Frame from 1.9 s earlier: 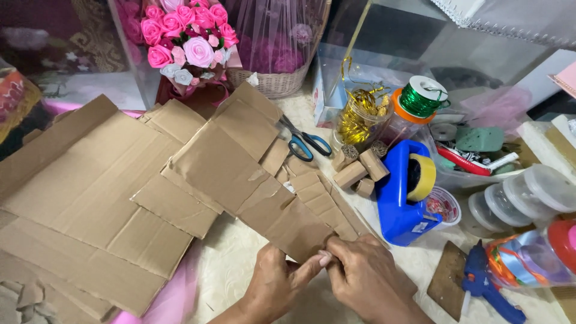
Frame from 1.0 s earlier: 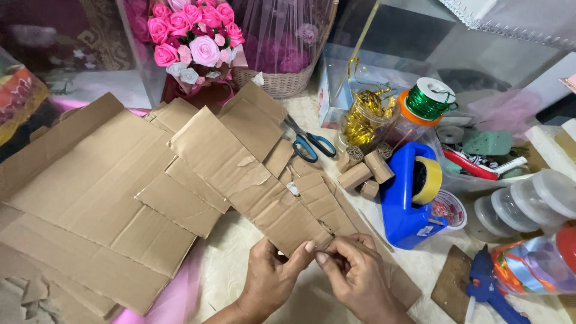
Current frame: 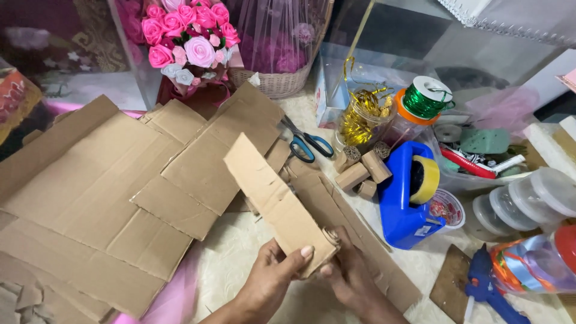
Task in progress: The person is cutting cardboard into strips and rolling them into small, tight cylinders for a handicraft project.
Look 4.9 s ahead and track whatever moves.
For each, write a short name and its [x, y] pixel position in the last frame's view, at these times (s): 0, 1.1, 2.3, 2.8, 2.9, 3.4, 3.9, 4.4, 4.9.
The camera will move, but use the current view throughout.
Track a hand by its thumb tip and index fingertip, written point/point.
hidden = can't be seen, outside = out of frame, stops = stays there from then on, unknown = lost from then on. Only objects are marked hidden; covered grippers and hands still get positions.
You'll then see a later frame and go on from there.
rolled cardboard strip: [281, 207] [287, 241] [280, 266] [280, 263] [281, 264] [282, 263] [282, 263] [281, 264] [281, 257]
left hand: [310, 249]/[317, 241] [308, 284]/[311, 280] [271, 268]/[258, 264] [206, 242]/[212, 201] [208, 240]/[220, 227] [219, 242]/[234, 255] [222, 245]/[234, 256] [232, 257]/[245, 266] [286, 318]/[279, 309]
right hand: [321, 263]/[316, 240] [329, 281]/[341, 258] outside/[277, 316] [285, 323]/[285, 310] [284, 323]/[285, 308] outside/[285, 306] [285, 323]/[284, 305] outside/[283, 310] [292, 318]/[278, 306]

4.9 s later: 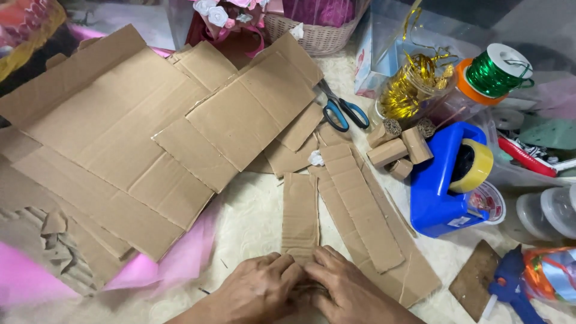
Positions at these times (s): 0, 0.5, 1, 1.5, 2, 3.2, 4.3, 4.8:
rolled cardboard strip: [301, 229] [301, 224] [300, 224] [301, 212] [302, 207] [285, 222] [280, 208] [287, 192]
left hand: [299, 290]/[293, 280] [305, 277]/[290, 270] [293, 260]/[283, 261] [300, 264]/[299, 239] [291, 240]/[293, 236] [285, 240]/[271, 222] [268, 201]/[267, 198] [294, 213]/[289, 183]
right hand: [306, 292]/[293, 277] [309, 275]/[303, 268] [315, 281]/[312, 265] [318, 236]/[315, 232] [323, 228]/[320, 231] [303, 236]/[293, 231] [276, 163]/[280, 170] [321, 164]/[300, 154]

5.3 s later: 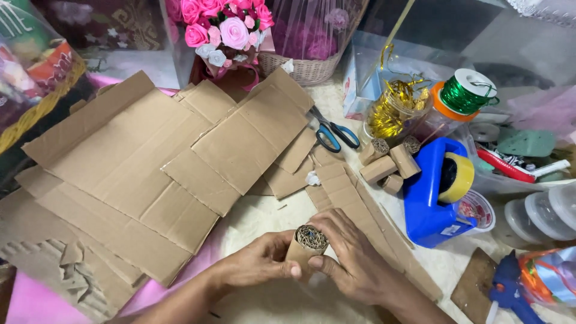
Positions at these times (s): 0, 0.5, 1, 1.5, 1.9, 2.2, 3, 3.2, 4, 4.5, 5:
rolled cardboard strip: [306, 249] [313, 260] [346, 269] [375, 237] [364, 232] [364, 231] [363, 230] [363, 230] [356, 223] stops
left hand: [300, 269]/[315, 259] [317, 286]/[323, 262] [344, 295]/[352, 276] [376, 256]/[382, 228] [369, 251]/[372, 222] [367, 250]/[371, 221] [367, 249]/[371, 222] [369, 249]/[372, 222] [357, 234]/[367, 225] [356, 235]/[361, 221] [356, 236]/[353, 220]
right hand: [313, 256]/[305, 229] [314, 274]/[306, 235] [346, 280]/[336, 244] [467, 208]/[462, 213] [458, 206]/[458, 207] [467, 228]/[463, 234] [450, 232]/[447, 240] [450, 231]/[449, 245] [427, 245]/[438, 263] [373, 230]/[390, 243] [373, 227]/[380, 230]

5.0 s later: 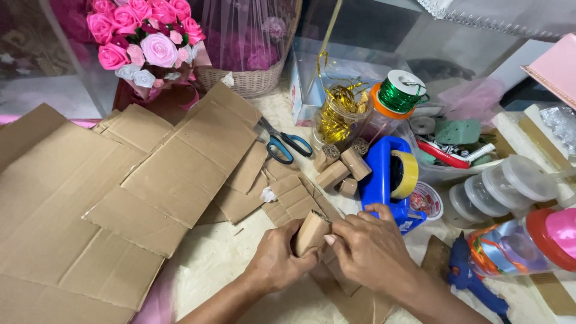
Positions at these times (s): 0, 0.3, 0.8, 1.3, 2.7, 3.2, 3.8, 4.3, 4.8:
rolled cardboard strip: [311, 234] [313, 235] [313, 233] [316, 236] [324, 265] [315, 244] [310, 238] stops
left hand: [315, 251]/[312, 232] [315, 252]/[314, 228] [316, 250]/[313, 229] [319, 254]/[319, 232] [330, 271]/[331, 272] [318, 255]/[322, 251] [313, 248]/[319, 241] stops
right hand: [332, 237]/[339, 239] [332, 238]/[341, 246] [333, 234]/[341, 239] [329, 237]/[344, 239] [310, 213]/[294, 202] [429, 197]/[422, 207] [413, 201]/[412, 203] [422, 223]/[416, 233] [409, 225]/[407, 235]

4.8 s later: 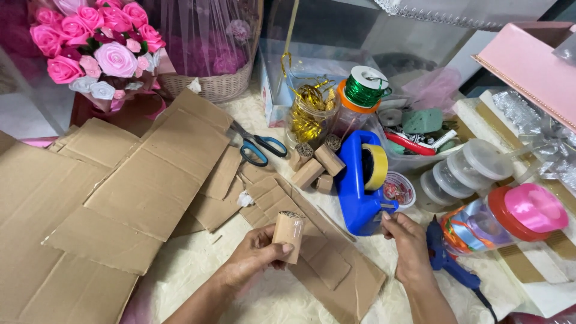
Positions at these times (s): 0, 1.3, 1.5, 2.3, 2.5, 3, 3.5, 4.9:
rolled cardboard strip: [288, 237] [286, 227] [287, 225] [284, 222] [282, 218] [284, 217] [293, 228] [301, 229]
left hand: [290, 246]/[297, 238] [287, 234]/[299, 227] [286, 229]/[296, 230] [291, 234]/[281, 202] [289, 230]/[278, 198] [287, 230]/[281, 198] [287, 232]/[301, 236] [301, 259]/[301, 216]
right hand: [384, 214]/[383, 224] [295, 247]/[304, 250] [296, 243]/[305, 249] [296, 245]/[304, 246] [297, 238]/[302, 242] [291, 236]/[311, 231] [298, 246]/[301, 183] [302, 241]/[301, 208]

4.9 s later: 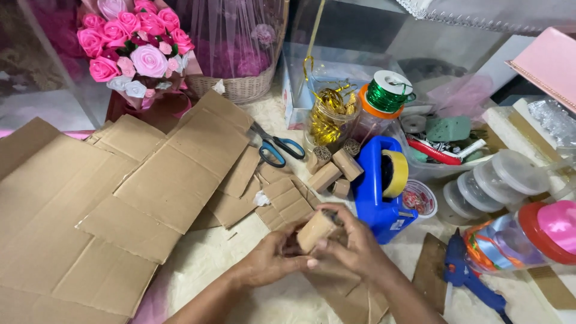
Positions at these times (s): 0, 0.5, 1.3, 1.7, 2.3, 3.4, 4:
rolled cardboard strip: [317, 230] [343, 194] [354, 195] stops
stack of cardboard sheets: [110, 207] [110, 207] [110, 207] [110, 207] [110, 207] [96, 206] [82, 202]
left hand: [315, 260]/[318, 218] [307, 248]/[310, 222] [307, 249]/[309, 225] [252, 209]/[249, 205] [252, 217]/[245, 191] [243, 204]/[239, 191] [226, 186]/[226, 169]
right hand: [317, 243]/[318, 209] [346, 209]/[346, 187] [282, 159]/[280, 140] [266, 186]/[266, 183] [272, 192]/[272, 191] [276, 200]/[274, 196] [289, 177]/[280, 155]

